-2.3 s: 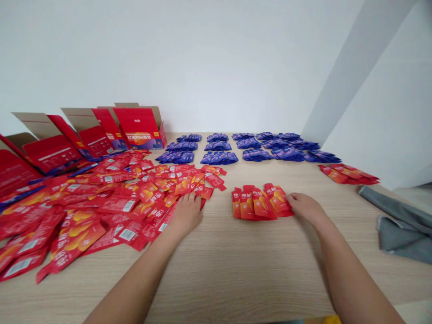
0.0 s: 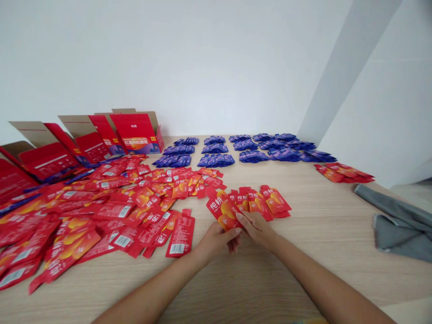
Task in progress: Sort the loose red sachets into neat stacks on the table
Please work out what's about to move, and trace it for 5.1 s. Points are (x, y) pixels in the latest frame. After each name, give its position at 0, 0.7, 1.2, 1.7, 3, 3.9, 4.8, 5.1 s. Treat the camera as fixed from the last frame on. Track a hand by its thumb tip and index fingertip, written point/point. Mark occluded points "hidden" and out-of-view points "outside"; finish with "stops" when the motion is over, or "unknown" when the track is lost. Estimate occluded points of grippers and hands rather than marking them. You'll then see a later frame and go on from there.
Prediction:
bunch of red sachets: (260, 203) (259, 203) (254, 203) (254, 201) (241, 200) (240, 204) stops
red sachet with orange print: (224, 212) (235, 207) hidden hidden hidden hidden hidden hidden
left hand: (242, 227)/(237, 238) (222, 207)/(219, 205) (256, 200)/(250, 199) unknown
right hand: (235, 215)/(242, 231) (279, 191)/(279, 199) (267, 198)/(268, 193) (261, 199)/(263, 191) (250, 209)/(248, 187) (238, 217)/(244, 193) (240, 216)/(244, 185) (240, 215)/(240, 191)

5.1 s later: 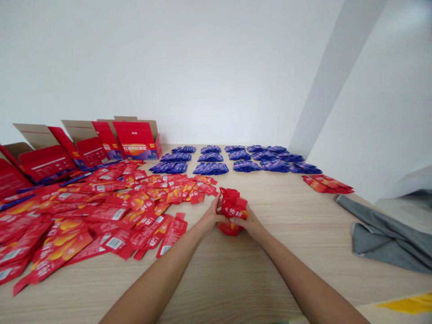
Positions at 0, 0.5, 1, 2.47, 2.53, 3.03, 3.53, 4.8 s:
bunch of red sachets: (232, 211) (234, 210) (234, 212) (231, 216) (231, 215) (234, 210) (233, 211) (297, 188)
right hand: (230, 219)/(231, 198) (231, 212)/(234, 200) (236, 210)/(242, 192) (225, 220)/(241, 192) (225, 219)/(241, 192) (229, 214)/(240, 200) (225, 217)/(237, 200) (286, 183)/(293, 182)

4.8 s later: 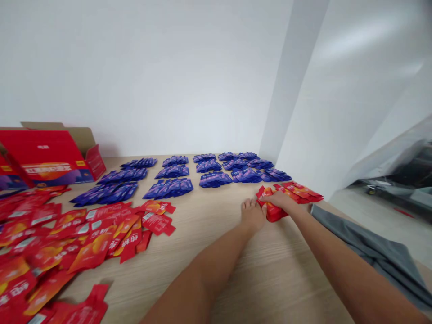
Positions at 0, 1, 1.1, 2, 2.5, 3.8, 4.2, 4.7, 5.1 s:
bunch of red sachets: (272, 203) (266, 199) (266, 198) (262, 197) stops
left hand: (265, 206)/(261, 203) (271, 211)/(256, 195) (269, 211)/(255, 195) (269, 209)/(253, 192) (268, 211)/(254, 192) (260, 210)/(260, 197) stops
right hand: (260, 198)/(267, 196) (260, 181)/(267, 184) (270, 182)/(269, 185) (278, 191)/(275, 192) (277, 191)/(274, 192) (277, 191)/(273, 192) (277, 190)/(274, 190) (275, 192)/(271, 191) (281, 200)/(276, 190)

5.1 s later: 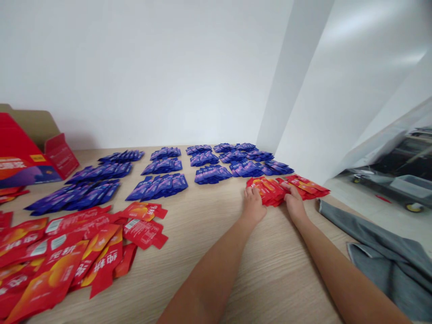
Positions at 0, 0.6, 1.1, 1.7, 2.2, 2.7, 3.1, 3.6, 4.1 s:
red sachet with orange print: hidden hidden hidden hidden hidden (251, 190) (251, 189) (291, 180) hidden
left hand: (262, 207)/(262, 193) (262, 207)/(261, 193) (263, 207)/(261, 192) (256, 201)/(256, 190) (243, 199)/(245, 189) (248, 199)/(249, 191) (249, 199)/(248, 191) (249, 200)/(252, 193) (252, 201)/(255, 193)
right hand: (286, 196)/(280, 185) (284, 196)/(280, 185) (287, 195)/(284, 184) (283, 193)/(278, 183) (266, 195)/(261, 191) (257, 196)/(260, 190) (257, 196)/(256, 191) (302, 182)/(298, 181) unknown

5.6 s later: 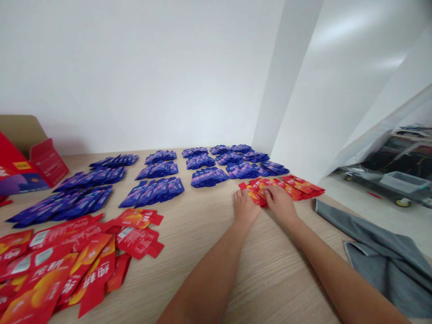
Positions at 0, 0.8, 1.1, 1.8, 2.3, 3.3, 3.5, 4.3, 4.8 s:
red sachet with orange print: hidden (256, 191) (255, 191) (271, 182) (272, 188) (271, 188) hidden hidden hidden
right hand: (267, 191)/(262, 190) (268, 194)/(262, 193) (263, 194)/(260, 193) (285, 186)/(281, 183) (289, 190)/(284, 187) (283, 190)/(279, 187) (280, 197)/(273, 195) (274, 199)/(270, 198) (275, 197)/(272, 197)

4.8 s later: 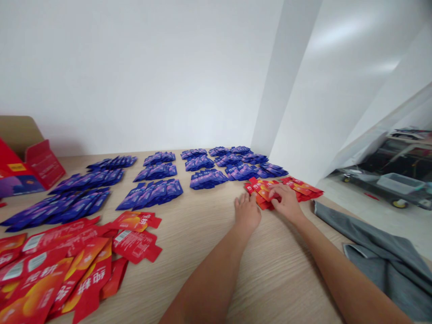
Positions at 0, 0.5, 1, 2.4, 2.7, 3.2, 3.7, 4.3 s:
red sachet with orange print: hidden hidden hidden (145, 244) (145, 244) (145, 244) (145, 244) (154, 243)
left hand: (256, 207)/(254, 194) (245, 210)/(240, 192) (163, 234)/(163, 214) outside outside outside outside outside
right hand: (275, 199)/(271, 199) (255, 210)/(252, 215) (193, 271)/(176, 273) (162, 297)/(159, 300) (150, 314)/(163, 319) (160, 295)/(179, 308) (175, 254)/(176, 259) (172, 248)/(165, 237)

